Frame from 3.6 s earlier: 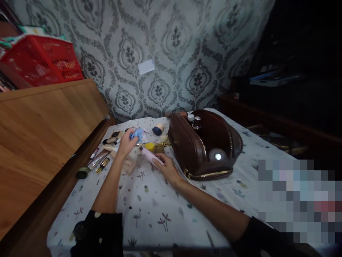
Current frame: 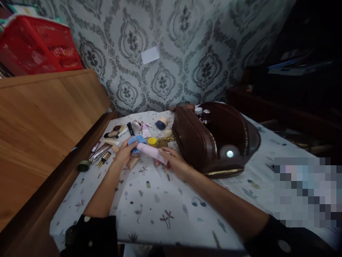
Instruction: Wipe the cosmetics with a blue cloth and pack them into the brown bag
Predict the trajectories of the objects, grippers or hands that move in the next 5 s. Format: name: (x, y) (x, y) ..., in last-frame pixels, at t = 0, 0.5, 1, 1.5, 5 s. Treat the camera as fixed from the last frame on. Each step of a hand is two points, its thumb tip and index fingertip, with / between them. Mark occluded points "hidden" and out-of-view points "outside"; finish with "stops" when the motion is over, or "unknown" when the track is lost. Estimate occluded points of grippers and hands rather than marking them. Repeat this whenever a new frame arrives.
pink cosmetic tube: (151, 151) (150, 154) (151, 148) (158, 148) (146, 152)
blue cloth: (134, 142) (134, 139) (142, 142) (149, 147) (134, 150)
right hand: (157, 149)/(156, 151) (158, 153)/(151, 154) (152, 154)/(154, 154) (155, 152)/(159, 161) (155, 165)/(156, 156)

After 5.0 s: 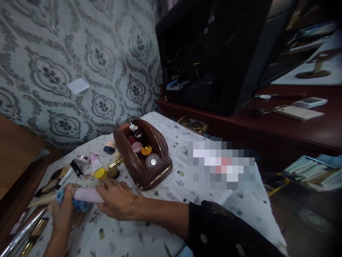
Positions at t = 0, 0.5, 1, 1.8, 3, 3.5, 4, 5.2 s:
pink cosmetic tube: (88, 195) (91, 195) (96, 198) (97, 198) (95, 198) (93, 194) (91, 194) (143, 125)
blue cloth: (72, 199) hidden hidden (73, 201) (73, 197) (77, 201) hidden (100, 198)
right hand: (98, 206)/(99, 193) (100, 208)/(99, 193) (92, 198)/(95, 204) (92, 193)/(98, 195) (91, 196)/(96, 195) (94, 207)/(96, 189) (96, 207)/(92, 197) (142, 127)/(140, 127)

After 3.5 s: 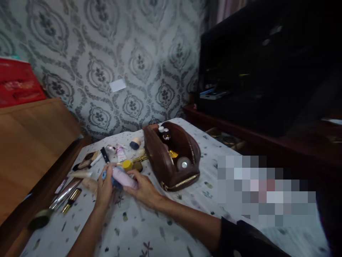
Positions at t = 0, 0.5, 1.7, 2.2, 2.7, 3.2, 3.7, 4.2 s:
pink cosmetic tube: (123, 178) (132, 178) (181, 127) (172, 133) (176, 140) stops
blue cloth: (112, 181) hidden (130, 184) stops
right hand: (124, 190)/(125, 175) (135, 189)/(132, 180) (178, 129)/(176, 129) (172, 137)/(168, 134) (171, 135)/(170, 133) (171, 132)/(170, 130) stops

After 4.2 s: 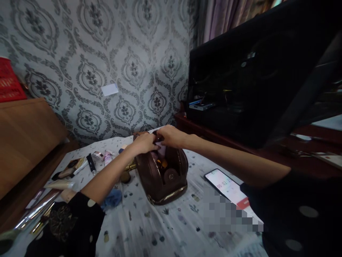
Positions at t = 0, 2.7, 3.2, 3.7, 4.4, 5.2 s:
blue cloth: (113, 198) (113, 198) (113, 198) (113, 198) (113, 198) (97, 192)
left hand: (158, 147)/(155, 145) (157, 143)/(158, 141) (157, 146)/(159, 144) (135, 150)/(139, 148) (120, 194)/(125, 182) (97, 177)/(93, 174)

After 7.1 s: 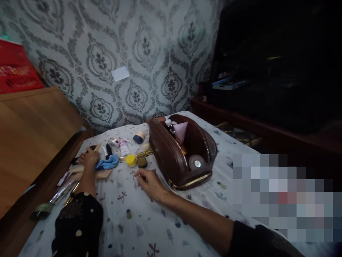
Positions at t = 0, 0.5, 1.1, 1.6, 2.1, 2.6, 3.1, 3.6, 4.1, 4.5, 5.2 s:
blue cloth: (108, 162) (108, 162) (108, 162) (108, 162) (108, 162) (104, 171) (101, 173) stops
glittery gold square compact: (90, 151) (90, 151) (90, 151) (90, 151) (90, 151) (90, 151) (100, 154) (101, 162) (110, 172) (120, 187) (119, 197)
left hand: (96, 151)/(89, 151) (103, 146)/(95, 150) (106, 145)/(100, 145) (100, 151)/(96, 148) (113, 150)/(112, 153) (101, 173)/(102, 171) (102, 151)/(99, 153) (102, 157)/(101, 158) (112, 168)/(109, 167) (122, 184)/(122, 177) (126, 199)/(127, 183)
right hand: (139, 179)/(133, 179) (139, 178)/(133, 179) (138, 178)/(133, 178) (138, 178)/(133, 179) (139, 178)/(133, 179) (138, 177)/(133, 179) (138, 178)/(133, 180) (138, 178)/(133, 180) (137, 178)/(133, 179) (136, 174)/(133, 176) (131, 192)/(129, 179)

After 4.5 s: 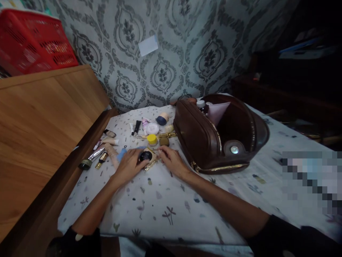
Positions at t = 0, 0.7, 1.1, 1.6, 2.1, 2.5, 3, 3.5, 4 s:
blue cloth: (121, 154) (121, 154) (121, 154) (144, 169) (148, 174) (154, 168) (146, 175) (147, 170) (148, 178)
glittery gold square compact: (148, 158) (150, 163) (158, 178) (160, 185) (160, 185) (159, 186) (159, 188) (160, 184) (163, 175)
left hand: (146, 158)/(145, 153) (150, 170)/(151, 157) (154, 197)/(157, 170) (142, 171)/(144, 166) (144, 177)/(150, 175) (150, 170)/(156, 169) (145, 175)/(149, 176) (148, 169)/(151, 166) (146, 178)/(151, 180)
right hand: (159, 152)/(156, 153) (155, 165)/(153, 154) (169, 175)/(160, 169) (164, 188)/(157, 167) (167, 198)/(155, 163) (167, 196)/(156, 160) (164, 204)/(150, 170) (161, 198)/(152, 165) (159, 188)/(158, 162)

